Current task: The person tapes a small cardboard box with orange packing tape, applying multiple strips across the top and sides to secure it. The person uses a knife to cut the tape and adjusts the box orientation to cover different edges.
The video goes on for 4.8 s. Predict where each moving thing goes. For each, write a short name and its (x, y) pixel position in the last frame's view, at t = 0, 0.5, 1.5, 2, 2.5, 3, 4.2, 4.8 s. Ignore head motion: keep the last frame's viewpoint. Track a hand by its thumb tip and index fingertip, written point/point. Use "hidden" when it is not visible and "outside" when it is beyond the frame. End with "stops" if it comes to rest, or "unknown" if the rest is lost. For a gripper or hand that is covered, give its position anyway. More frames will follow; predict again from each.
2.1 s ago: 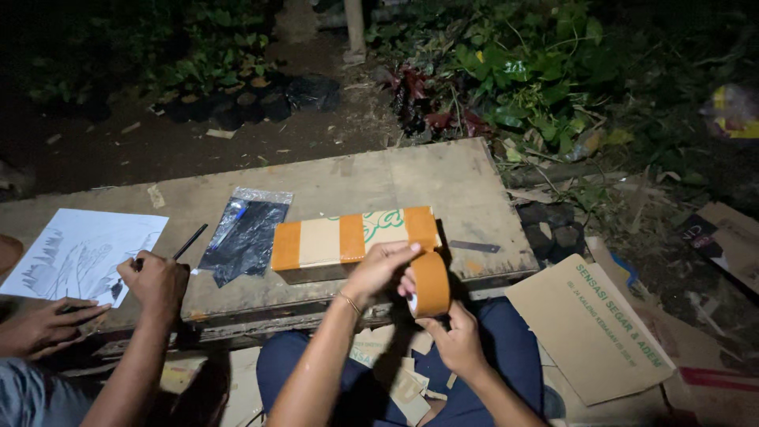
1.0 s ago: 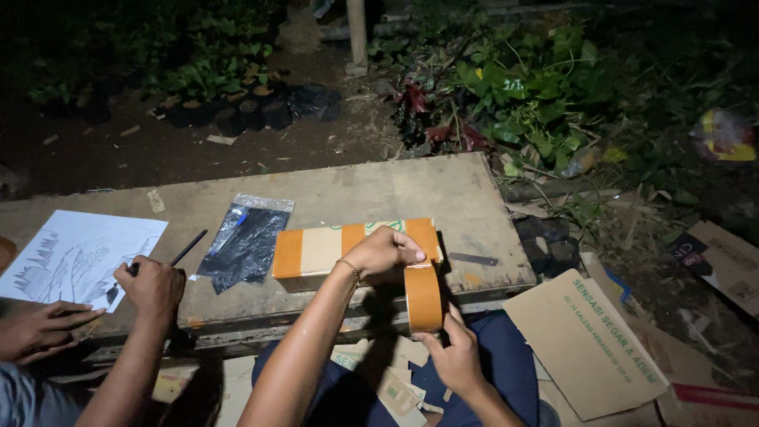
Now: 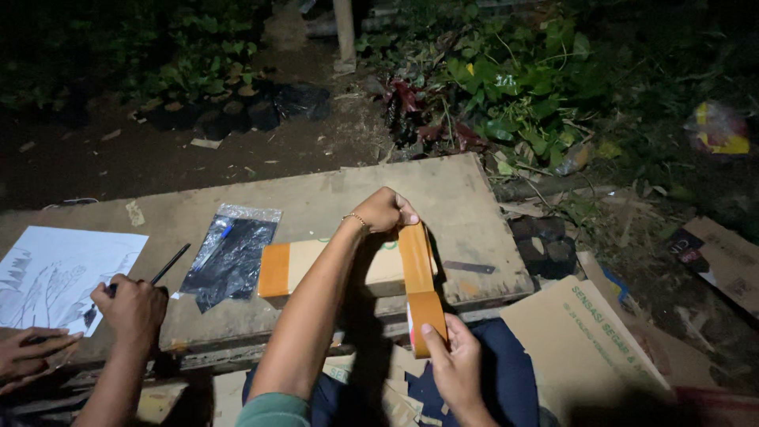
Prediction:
small cardboard box with orange tape bands: (346, 268) (349, 262) (346, 267) (347, 269) (345, 262) (345, 263) (345, 288) (348, 280)
orange packing tape roll: (426, 324) (428, 302) (429, 303) (429, 306) (428, 307) (429, 307) (434, 325) (423, 246)
left hand: (417, 220)/(415, 221) (418, 210)/(416, 213) (417, 221)/(417, 225) (408, 237)/(413, 238) (448, 220)/(419, 231) (447, 213)/(417, 225) (367, 313)/(373, 251) (389, 291)/(392, 238)
right hand: (426, 326)/(422, 318) (431, 302)/(428, 292) (431, 308)/(429, 299) (431, 310)/(430, 300) (429, 311)/(428, 301) (430, 310)/(429, 300) (437, 323)/(431, 315) (425, 222)/(413, 235)

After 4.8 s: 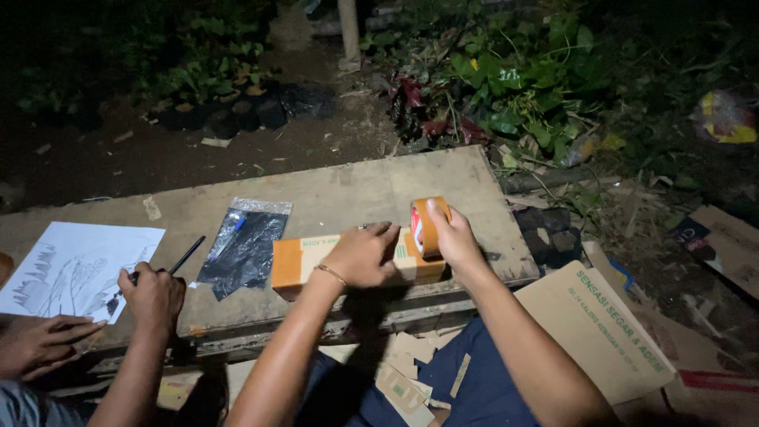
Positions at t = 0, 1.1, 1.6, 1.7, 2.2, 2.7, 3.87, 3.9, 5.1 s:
small cardboard box with orange tape bands: (358, 260) (357, 253) (356, 268) (357, 272) (357, 256) (358, 242) (355, 268) (353, 271) (352, 254)
orange packing tape roll: (429, 227) (437, 298) (440, 298) (441, 295) (430, 252) (429, 221) (441, 311) (442, 312) (429, 238)
left hand: (397, 270)/(399, 220) (415, 278)/(396, 216) (413, 291)/(394, 228) (414, 284)/(395, 227) (408, 251)/(433, 221) (407, 256)/(395, 198) (409, 285)/(391, 233) (410, 289)/(390, 241) (402, 284)/(391, 212)
right hand: (431, 202)/(419, 217) (443, 287)/(430, 291) (444, 280)/(430, 289) (444, 271)/(431, 285) (435, 222)/(420, 236) (433, 219)/(423, 221) (448, 296)/(431, 299) (451, 296)/(432, 299) (436, 230)/(421, 240)

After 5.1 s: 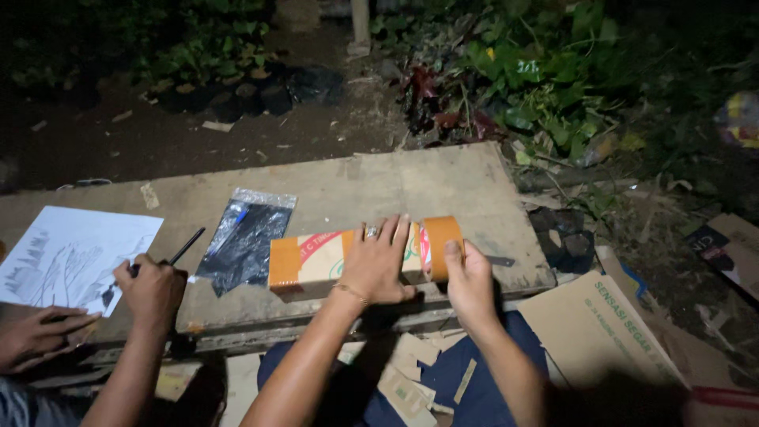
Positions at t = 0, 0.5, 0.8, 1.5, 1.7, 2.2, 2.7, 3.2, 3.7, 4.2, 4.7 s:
small cardboard box with orange tape bands: (359, 261) (359, 262) (362, 259) (352, 298) (357, 286) (360, 268) (364, 271) (359, 281) (354, 278) (358, 256) (361, 254)
orange packing tape roll: (441, 248) (446, 321) (443, 315) (444, 305) (444, 282) (444, 266) (447, 330) (450, 319) (441, 283) (437, 238) (448, 281)
left hand: (410, 293)/(402, 217) (415, 283)/(406, 216) (416, 286)/(406, 219) (416, 288)/(441, 242) (414, 274)/(438, 235) (415, 300)/(403, 226) (420, 299)/(405, 229) (422, 305)/(402, 243) (415, 272)/(438, 230) (411, 255)/(398, 206) (413, 280)/(404, 213)
right hand: (450, 239)/(432, 249) (454, 303)/(440, 312) (450, 303)/(438, 311) (450, 271)/(433, 287) (451, 259)/(434, 264) (454, 261)/(438, 259) (458, 312)/(442, 314) (461, 295)/(437, 303) (456, 253)/(433, 260) (443, 228)/(428, 223) (459, 269)/(448, 263)

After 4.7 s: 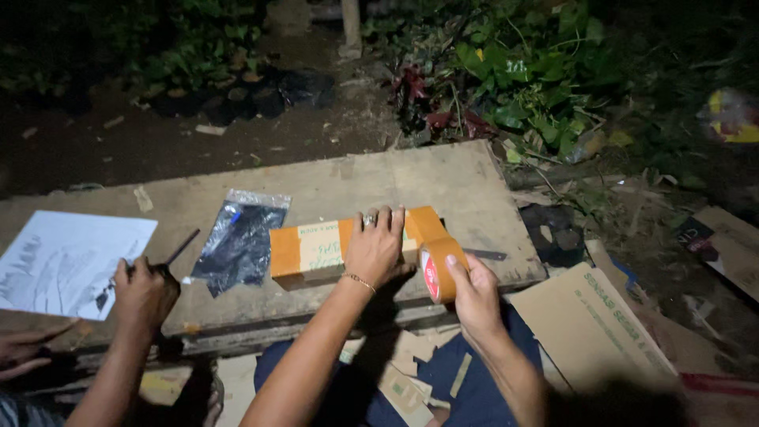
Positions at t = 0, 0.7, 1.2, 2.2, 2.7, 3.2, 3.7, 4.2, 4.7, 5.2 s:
small cardboard box with orange tape bands: (358, 247) (357, 267) (363, 277) (363, 254) (362, 251) stops
orange packing tape roll: (442, 270) (444, 299) (449, 275) (447, 303) (443, 313) (439, 314) (443, 324) stops
thin metal knife blade: (484, 254) (484, 254) (484, 254) (484, 254) (484, 254) (484, 254) (480, 262) (478, 257) (454, 294) (480, 273)
left hand: (408, 270)/(399, 205) (416, 287)/(398, 227) (417, 264)/(437, 229) (420, 276)/(406, 212) (419, 277)/(407, 211) (439, 300)/(422, 286) (440, 299)/(444, 291) (448, 306)/(446, 288) (445, 299)/(449, 290) (442, 300)/(448, 293)
right hand: (453, 258)/(442, 253) (452, 282)/(437, 280) (454, 243)/(435, 255) (456, 286)/(440, 287) (448, 297)/(434, 302) (449, 300)/(440, 301) (491, 269)/(491, 254) (495, 262)/(490, 250) (471, 294)/(454, 282) (495, 264)/(490, 247)

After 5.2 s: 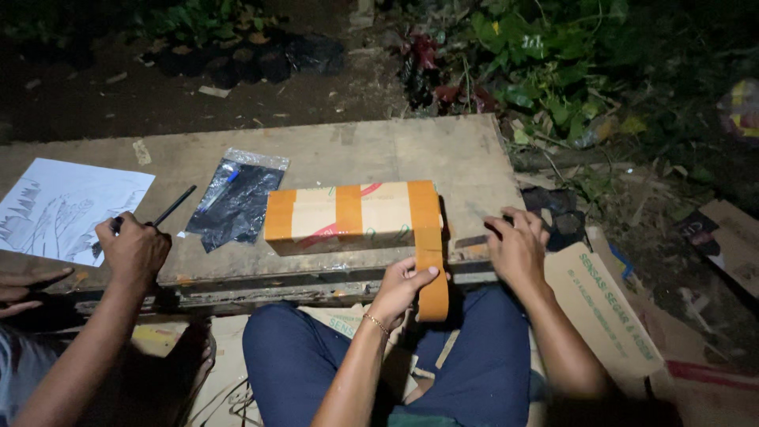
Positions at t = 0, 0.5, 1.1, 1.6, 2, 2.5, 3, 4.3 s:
small cardboard box with orange tape bands: (352, 217) (352, 217) (357, 209) (360, 216) (381, 222) (378, 238) (388, 200) (377, 220)
orange packing tape roll: (432, 295) (428, 293) (416, 321) (405, 339) (394, 349) (392, 348) (385, 346) (421, 322)
left hand: (435, 268)/(442, 264) (432, 268)/(437, 260) (425, 305)/(434, 305) (412, 317)/(422, 320) (396, 326)/(408, 325) (395, 327)/(405, 325) (386, 327)/(395, 325) (421, 317)/(422, 290)
right hand: (491, 238)/(488, 221) (421, 222)/(411, 186) (425, 252)/(413, 189) (418, 251)/(417, 187) (438, 257)/(439, 214) (448, 262)/(474, 185) (442, 234)/(465, 187) (439, 257)/(444, 181)

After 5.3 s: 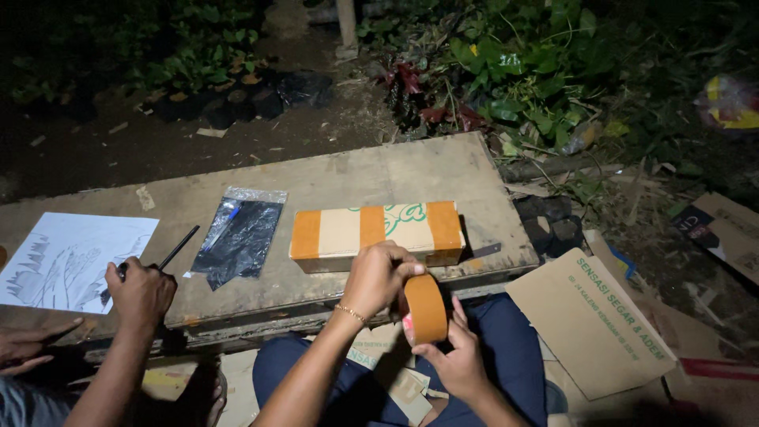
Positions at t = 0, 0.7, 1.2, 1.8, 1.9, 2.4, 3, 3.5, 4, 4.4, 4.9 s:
orange packing tape roll: (423, 310) (428, 309) (430, 281) (432, 273) (434, 274) (434, 275) (435, 274) (434, 275) (436, 277) (435, 280) (434, 284)
left hand: (421, 268)/(414, 264) (425, 200)/(420, 202) (426, 185)/(422, 190) (426, 171)/(422, 178) (427, 173)/(421, 180) (427, 175)/(424, 181) (427, 175)/(422, 181) (428, 177)/(424, 183) (427, 191)/(420, 198) (427, 206)/(422, 211) (415, 172)/(410, 175)
right hand: (414, 346)/(420, 322) (426, 310)/(424, 307) (430, 280)/(426, 278) (431, 274)/(428, 270) (433, 274)/(429, 273) (435, 276)/(431, 271) (435, 274)/(430, 272) (435, 276)/(431, 272) (435, 280)/(434, 278) stops

